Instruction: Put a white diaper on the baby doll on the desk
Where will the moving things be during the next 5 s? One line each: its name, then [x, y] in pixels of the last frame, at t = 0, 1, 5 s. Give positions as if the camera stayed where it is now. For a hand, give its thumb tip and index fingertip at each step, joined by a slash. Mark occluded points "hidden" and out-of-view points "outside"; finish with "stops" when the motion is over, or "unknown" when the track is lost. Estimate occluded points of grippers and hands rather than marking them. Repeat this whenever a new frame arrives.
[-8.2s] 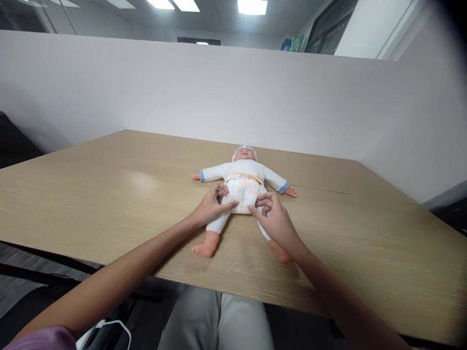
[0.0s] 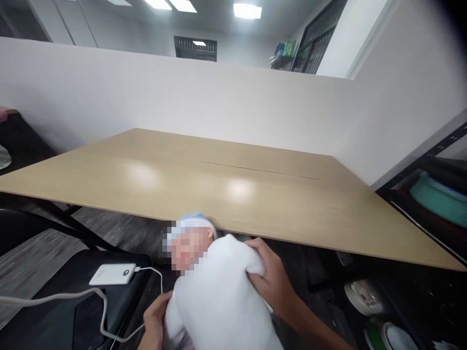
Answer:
baby doll in white outfit: [226, 309] [247, 222] [240, 166]
left hand: [182, 320]/[172, 296] [215, 202]/[207, 196] [223, 259]/[225, 259]
right hand: [253, 271]/[243, 250] [275, 210]/[277, 207] [226, 233]/[222, 213]

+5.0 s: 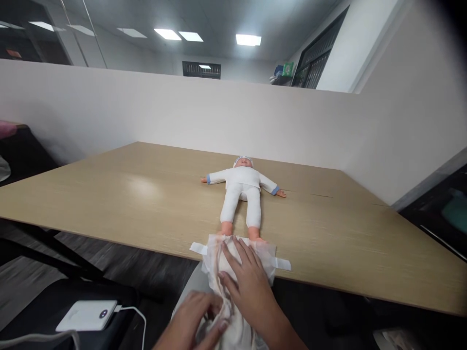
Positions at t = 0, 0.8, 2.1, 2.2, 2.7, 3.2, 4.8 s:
baby doll in white outfit: [242, 185] [244, 186] [245, 171] [243, 172] [243, 180] [242, 182] [241, 189]
white diaper with orange print: [235, 277] [234, 271] [240, 216] [239, 216] [240, 211] [240, 211] [241, 193]
left hand: [221, 317]/[223, 315] [234, 221]/[256, 221] [250, 174]/[248, 171] [250, 177]/[250, 173] [237, 201]/[245, 194] [211, 212]/[230, 211] [233, 176]/[228, 186]
right hand: [226, 271]/[222, 244] [222, 279]/[222, 244] [236, 185]/[237, 180] [239, 192]/[238, 193] [259, 204]/[249, 191] [266, 218]/[253, 216] [254, 183]/[254, 187]

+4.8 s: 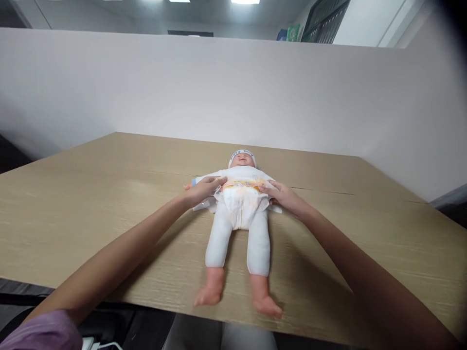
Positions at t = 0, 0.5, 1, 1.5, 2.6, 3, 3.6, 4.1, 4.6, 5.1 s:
left hand: [229, 178]/[224, 190] [258, 178]/[254, 178] [269, 203]/[263, 192] [266, 203]/[263, 185] [205, 202]/[195, 206] [225, 178]/[212, 189] [226, 184]/[221, 182] [232, 234]/[227, 235] [237, 225]/[223, 228] [235, 223]/[231, 221]
right hand: [259, 188]/[259, 190] [275, 207]/[280, 208] [279, 196]/[284, 206] [260, 192]/[259, 190] [224, 188]/[235, 190] [222, 191]/[235, 191] [238, 179]/[240, 177] [254, 238]/[254, 239] [248, 231]/[247, 230] [244, 235]/[244, 226]

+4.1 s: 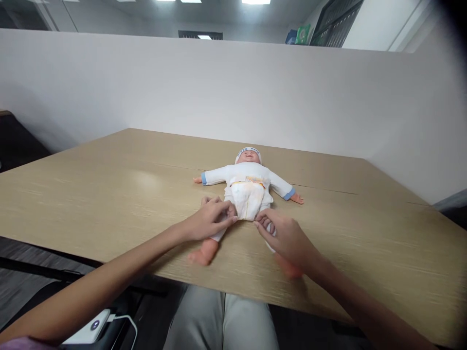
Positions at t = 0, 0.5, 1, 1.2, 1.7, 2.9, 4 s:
left hand: [238, 219]/[234, 221] [242, 213]/[230, 215] [241, 211]/[237, 209] [242, 212]/[236, 211] [242, 207]/[230, 197] [238, 199]/[236, 202] [233, 191]/[243, 177]
right hand: [258, 224]/[258, 225] [252, 219]/[252, 218] [249, 222]/[249, 214] [247, 221]/[251, 213] [259, 208]/[266, 205] [259, 208]/[259, 209] [268, 194]/[262, 181]

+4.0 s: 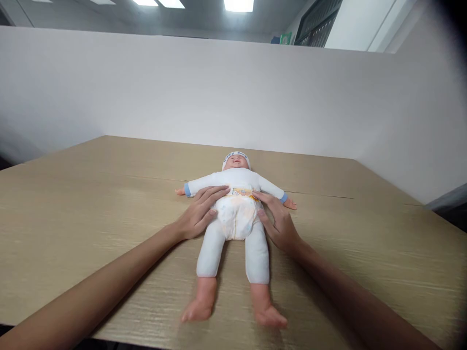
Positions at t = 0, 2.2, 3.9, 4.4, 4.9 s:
baby doll in white outfit: [236, 197] hidden outside outside outside
white diaper with orange print: [236, 214] hidden outside outside [245, 339]
right hand: [261, 211]/[253, 195] outside unknown

